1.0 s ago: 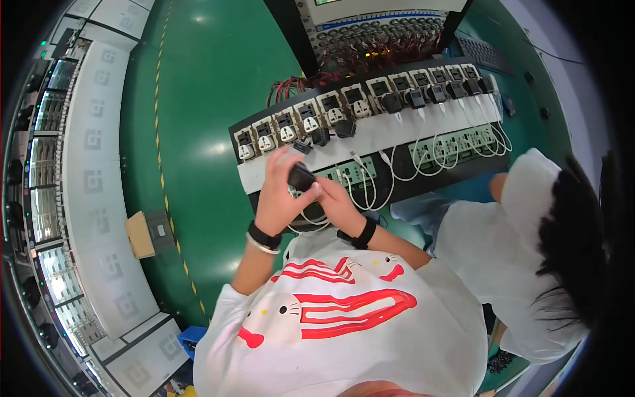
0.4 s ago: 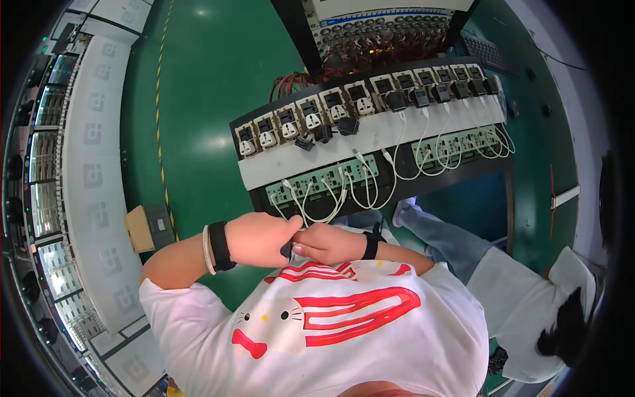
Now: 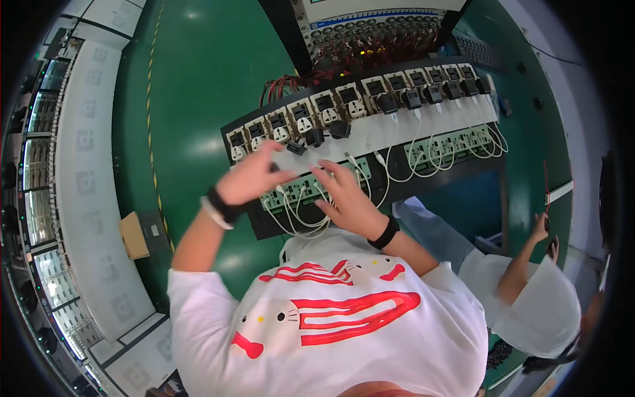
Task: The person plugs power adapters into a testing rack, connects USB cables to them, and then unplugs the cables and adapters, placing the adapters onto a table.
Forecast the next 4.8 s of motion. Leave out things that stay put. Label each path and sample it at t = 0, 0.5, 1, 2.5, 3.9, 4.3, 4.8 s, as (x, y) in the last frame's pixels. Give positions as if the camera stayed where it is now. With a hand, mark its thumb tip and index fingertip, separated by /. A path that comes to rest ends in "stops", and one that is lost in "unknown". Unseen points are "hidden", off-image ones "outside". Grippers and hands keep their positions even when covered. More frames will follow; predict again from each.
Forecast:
black power adapter: (296, 148) (366, 110) (360, 112) (275, 204) (309, 227) (354, 231) (398, 273)
black power adapter: (315, 137) (315, 137) (311, 143) (253, 232) (282, 243) (338, 252) (347, 268)
left hand: (288, 175)/(279, 153) (325, 147)/(314, 125) (319, 151)/(313, 134) (272, 235)/(263, 214) (278, 234)/(277, 218) (331, 240)/(334, 223) (338, 238)/(350, 249)
right hand: (324, 193)/(322, 168) (359, 119)/(374, 112) (361, 122)/(373, 110) (284, 197)/(266, 204) (322, 215)/(300, 216) (363, 227)/(344, 224) (404, 274)/(391, 261)

